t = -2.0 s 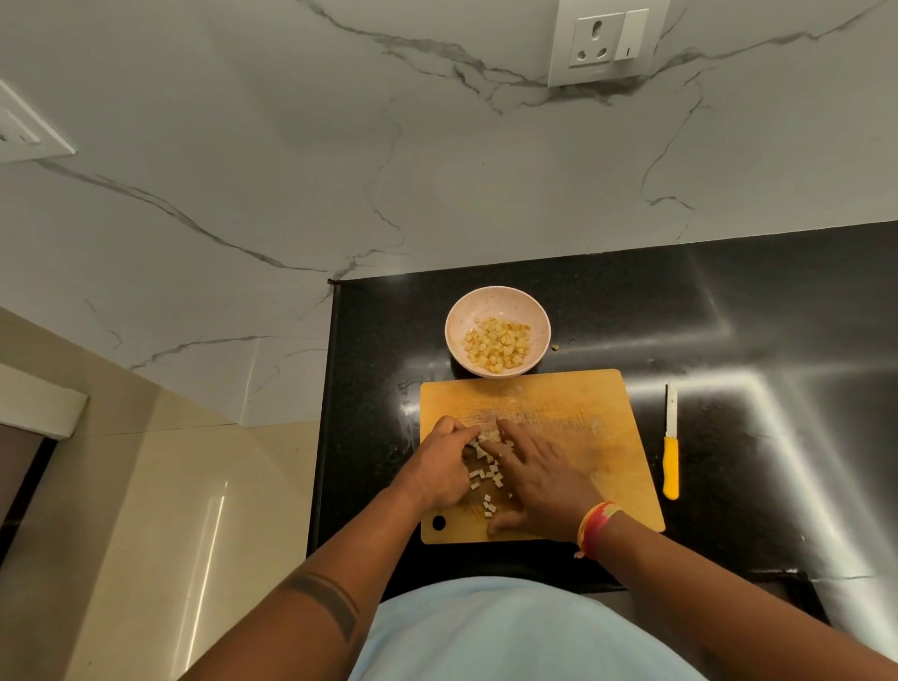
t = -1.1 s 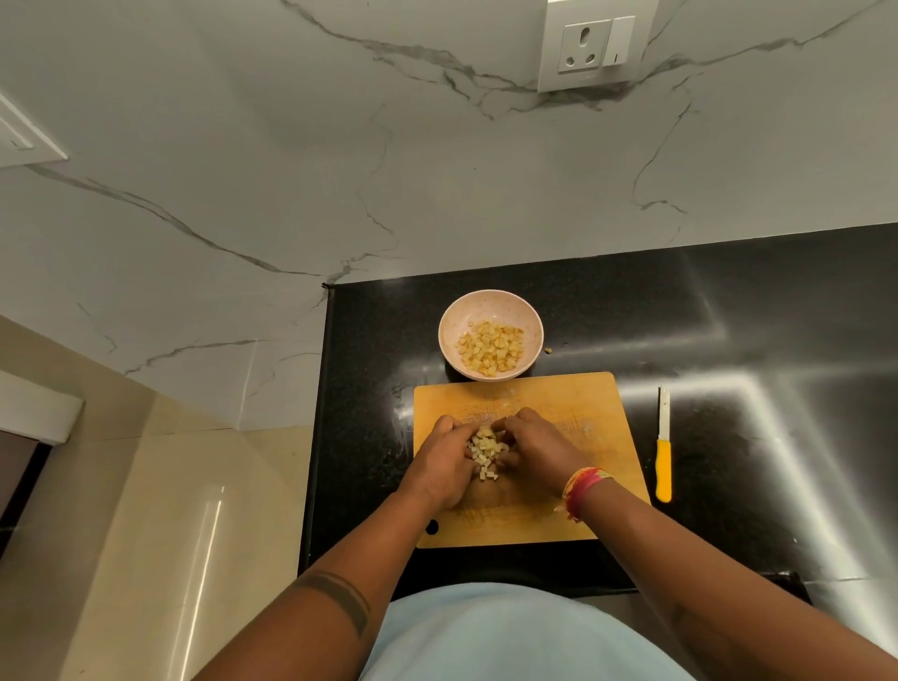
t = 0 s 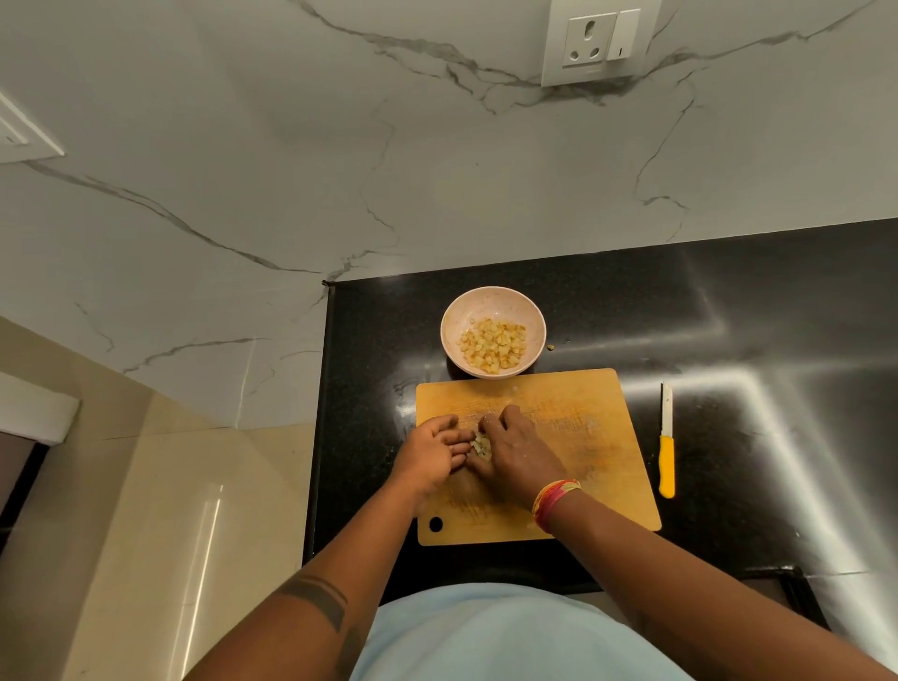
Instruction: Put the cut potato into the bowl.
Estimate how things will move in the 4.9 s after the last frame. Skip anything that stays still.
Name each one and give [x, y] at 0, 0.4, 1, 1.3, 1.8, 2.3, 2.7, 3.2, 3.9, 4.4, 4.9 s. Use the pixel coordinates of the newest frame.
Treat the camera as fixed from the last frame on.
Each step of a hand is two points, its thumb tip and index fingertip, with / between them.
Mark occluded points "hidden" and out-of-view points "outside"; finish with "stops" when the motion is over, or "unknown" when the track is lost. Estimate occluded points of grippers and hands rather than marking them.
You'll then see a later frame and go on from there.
left hand: [448, 449]/[453, 421] [454, 449]/[459, 424] [480, 468]/[476, 426] [472, 456]/[473, 428] [471, 456]/[475, 431] [475, 452]/[480, 427] [477, 463]/[481, 427] [477, 458]/[475, 428] [478, 457]/[480, 432] [478, 458]/[477, 428] [485, 446]/[481, 425]
right hand: [467, 459]/[482, 425] [473, 456]/[478, 424] [490, 468]/[485, 427] [489, 463]/[482, 429] [490, 462]/[484, 429] [492, 454]/[485, 434] [496, 466]/[490, 423] [485, 450]/[488, 432] [494, 448]/[482, 441] [488, 443]/[483, 437] [485, 442]/[483, 437]

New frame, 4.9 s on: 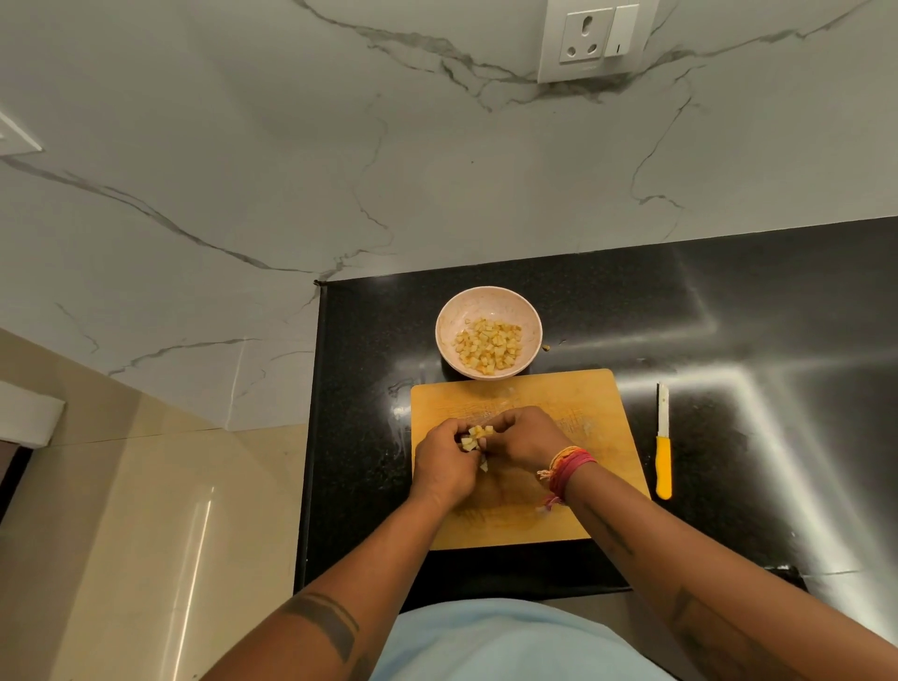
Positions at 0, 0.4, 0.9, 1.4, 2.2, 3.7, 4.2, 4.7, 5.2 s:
diced potato pieces: [477, 438] [491, 395] [490, 337] stops
few small potato bits: hidden [488, 455] [488, 455] [488, 455] hidden [485, 441] [492, 329] hidden hidden
left hand: [481, 449]/[477, 427] [496, 409]/[489, 383] [478, 347]/[481, 320] [481, 359]/[485, 352] [472, 455]/[475, 449] [482, 437]/[484, 436] [484, 327]/[486, 327] [475, 399]/[480, 398] [475, 401]/[484, 407]
right hand: [481, 445]/[479, 440] [501, 403]/[496, 400] [499, 336]/[492, 333] [497, 362]/[493, 361] [487, 458]/[478, 449] [490, 442]/[492, 438] [504, 333]/[498, 330] [483, 408]/[487, 411] [481, 405]/[488, 403]

